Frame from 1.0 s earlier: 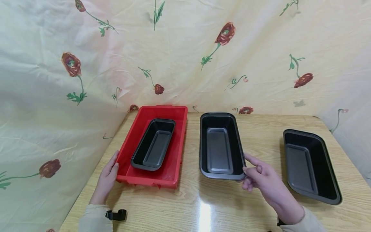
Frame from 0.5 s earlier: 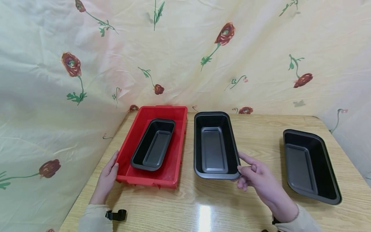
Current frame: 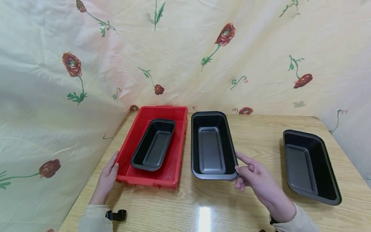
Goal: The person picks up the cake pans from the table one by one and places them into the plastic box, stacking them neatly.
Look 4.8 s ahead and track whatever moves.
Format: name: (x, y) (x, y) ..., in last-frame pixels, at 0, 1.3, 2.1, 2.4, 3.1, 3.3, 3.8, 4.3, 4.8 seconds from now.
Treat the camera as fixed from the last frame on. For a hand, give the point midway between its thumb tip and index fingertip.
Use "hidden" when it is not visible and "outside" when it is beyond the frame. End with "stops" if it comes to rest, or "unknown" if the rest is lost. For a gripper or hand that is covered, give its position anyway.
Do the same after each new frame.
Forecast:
dark gray rectangular cake pan: (213, 146) (200, 147) (191, 146) (186, 145) (178, 145) (176, 145) (170, 145) (165, 144) (161, 143)
right hand: (240, 159) (228, 159) (218, 158) (213, 156) (204, 155) (202, 155) (195, 154) (188, 153) (183, 151)

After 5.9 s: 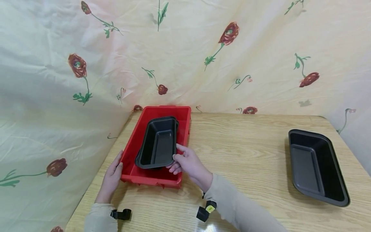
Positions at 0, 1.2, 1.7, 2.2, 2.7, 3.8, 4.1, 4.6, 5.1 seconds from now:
right hand: (176, 150) (172, 147) (173, 148) (174, 148) (176, 150) (177, 156) (177, 157) (183, 164) (195, 161)

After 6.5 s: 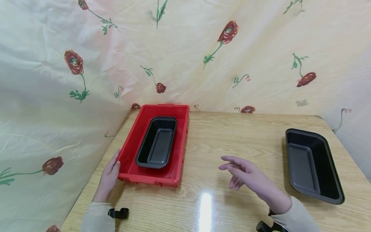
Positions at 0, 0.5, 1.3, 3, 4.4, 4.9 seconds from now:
right hand: (230, 162) (246, 164) (279, 169) (352, 187) unknown

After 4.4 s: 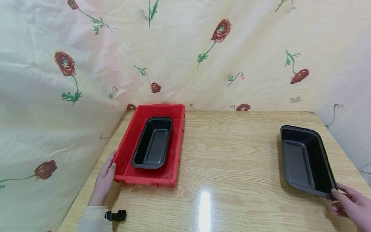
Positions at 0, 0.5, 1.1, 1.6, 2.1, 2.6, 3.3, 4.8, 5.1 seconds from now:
dark gray rectangular cake pan: hidden hidden (306, 159) (303, 159) (297, 156) (290, 152) (282, 150) (264, 150) (262, 150)

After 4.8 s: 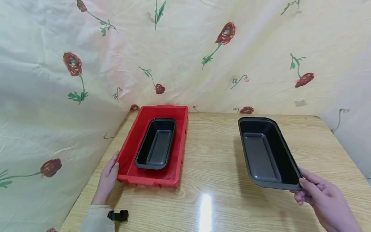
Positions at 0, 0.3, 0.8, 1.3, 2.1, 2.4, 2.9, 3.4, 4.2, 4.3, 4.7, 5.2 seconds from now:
dark gray rectangular cake pan: (268, 153) (266, 153) (264, 152) (255, 149) (241, 146) (237, 145) (231, 142) (226, 141) (214, 137) (212, 138) (204, 137) (195, 138)
right hand: (304, 174) (301, 173) (298, 171) (289, 167) (274, 161) (270, 159) (264, 156) (257, 153) (243, 148) (241, 147) (234, 147) (224, 147)

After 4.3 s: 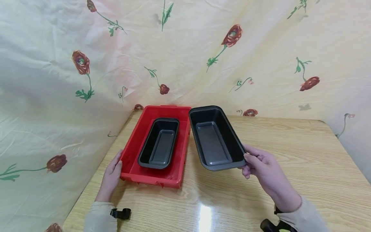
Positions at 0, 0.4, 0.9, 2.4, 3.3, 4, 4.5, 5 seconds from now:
dark gray rectangular cake pan: (216, 139) (208, 138) (199, 138) (178, 139) (168, 138) (162, 141) (161, 140) (159, 139)
right hand: (245, 149) (238, 148) (228, 148) (205, 147) (191, 146) (183, 148) (181, 147) (178, 146)

